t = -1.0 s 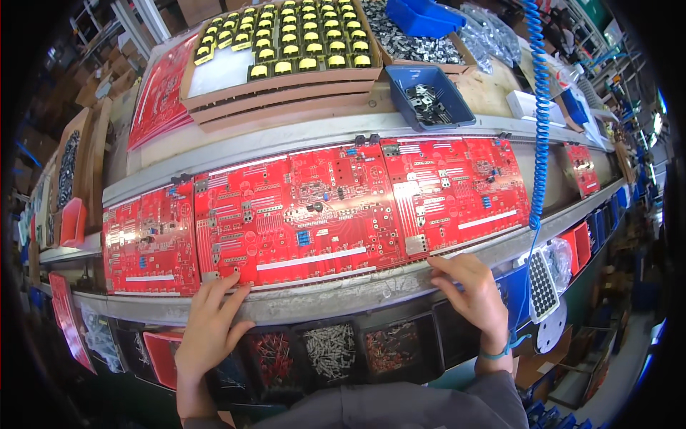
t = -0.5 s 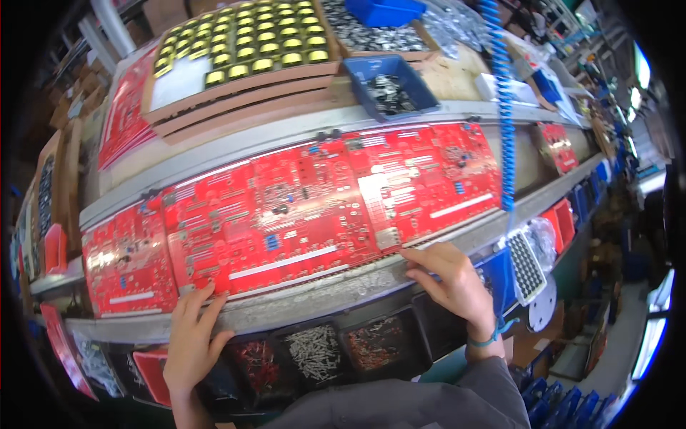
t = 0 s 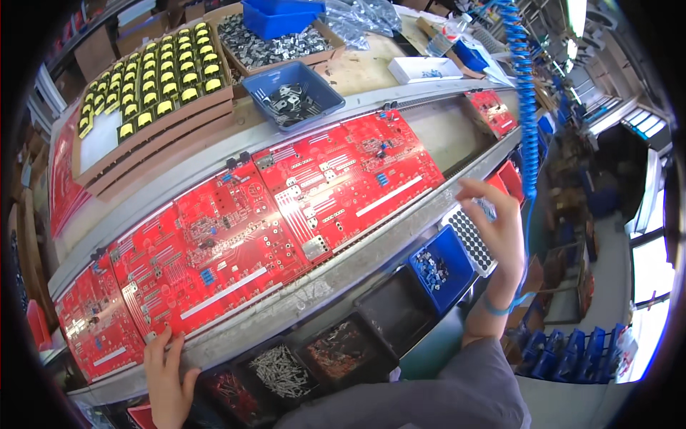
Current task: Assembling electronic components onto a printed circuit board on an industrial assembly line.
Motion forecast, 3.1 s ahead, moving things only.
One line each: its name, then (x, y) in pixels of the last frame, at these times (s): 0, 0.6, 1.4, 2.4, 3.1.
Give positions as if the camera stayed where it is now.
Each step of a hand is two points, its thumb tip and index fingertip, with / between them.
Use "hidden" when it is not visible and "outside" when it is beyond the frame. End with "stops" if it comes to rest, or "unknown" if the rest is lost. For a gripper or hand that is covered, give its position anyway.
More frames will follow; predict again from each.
right hand: (463, 204)/(462, 181) (435, 181)/(438, 162) (432, 179)/(432, 158) (428, 179)/(432, 168) (429, 176)/(430, 158)

